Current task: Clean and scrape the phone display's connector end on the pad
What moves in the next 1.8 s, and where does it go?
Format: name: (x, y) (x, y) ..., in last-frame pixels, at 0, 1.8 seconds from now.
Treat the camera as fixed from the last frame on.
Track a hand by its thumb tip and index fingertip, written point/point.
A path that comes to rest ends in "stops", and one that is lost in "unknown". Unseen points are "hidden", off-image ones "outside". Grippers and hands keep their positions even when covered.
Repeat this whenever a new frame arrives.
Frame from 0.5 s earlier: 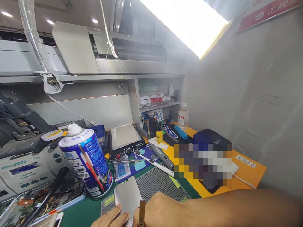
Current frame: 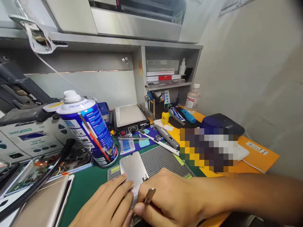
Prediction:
metal scraping tool with perforated handle: (148, 199) outside
left hand: (121, 206)/(129, 195) (128, 214)/(134, 202)
right hand: (137, 213)/(148, 217) (146, 217)/(149, 224)

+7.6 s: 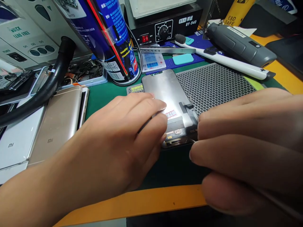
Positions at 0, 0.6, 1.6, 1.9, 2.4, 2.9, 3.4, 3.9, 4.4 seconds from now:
metal scraping tool with perforated handle: hidden hidden hidden hidden hidden hidden hidden (207, 113) (225, 102)
left hand: (166, 133)/(166, 131) (162, 137)/(166, 123) (162, 139)/(166, 126) (162, 140)/(164, 128) (162, 139)/(163, 131) (162, 133)/(169, 123) (162, 132)/(167, 122) unknown

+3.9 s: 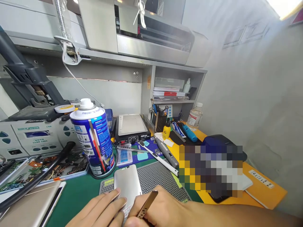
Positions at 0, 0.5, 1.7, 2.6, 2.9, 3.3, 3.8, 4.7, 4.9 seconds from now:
right hand: outside (127, 224)/outside (120, 220)/outside outside outside outside outside (125, 219)/outside (124, 220)/outside

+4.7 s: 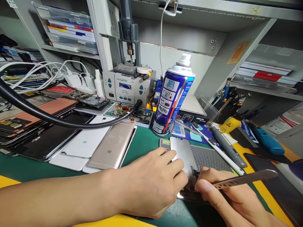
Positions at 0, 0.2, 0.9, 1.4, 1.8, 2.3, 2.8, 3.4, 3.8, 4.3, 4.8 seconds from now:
metal scraping tool with perforated handle: (232, 182) (231, 181) (230, 180) (230, 181) (231, 183) (231, 184) (230, 187) (231, 187) (230, 188) stops
right hand: (201, 179)/(207, 204) (202, 180)/(206, 203) (199, 179)/(202, 202) (199, 179)/(201, 200) (200, 181)/(200, 200) (201, 182)/(200, 200) (202, 184)/(190, 188) (202, 183)/(203, 198) (202, 185)/(195, 190) (201, 187)/(202, 199) (200, 187)/(207, 205)

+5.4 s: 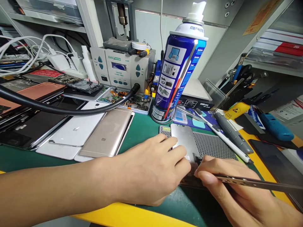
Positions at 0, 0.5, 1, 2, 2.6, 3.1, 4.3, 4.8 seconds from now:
metal scraping tool with perforated handle: (240, 180) (239, 181) (239, 182) (237, 181) (237, 182) (237, 185) (236, 187) (236, 188)
right hand: (209, 172)/(215, 195) (208, 171)/(206, 188) (207, 171)/(209, 190) (209, 174)/(212, 194) (208, 177)/(210, 192) (203, 174)/(195, 183) (202, 175)/(196, 185) (206, 176)/(196, 187)

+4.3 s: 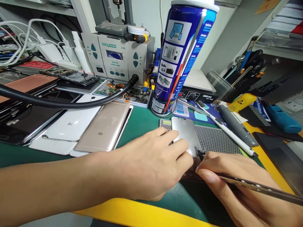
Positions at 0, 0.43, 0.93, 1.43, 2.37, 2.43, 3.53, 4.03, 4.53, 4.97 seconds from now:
metal scraping tool with perforated handle: (243, 183) (243, 183) (239, 178) (239, 174) (247, 162) (246, 163) hidden hidden (235, 156) (244, 160)
right hand: (206, 170)/(198, 179) (209, 170)/(198, 182) (205, 170)/(198, 178) (210, 167)/(212, 185) (213, 159)/(202, 173) (215, 158)/(200, 172) unknown

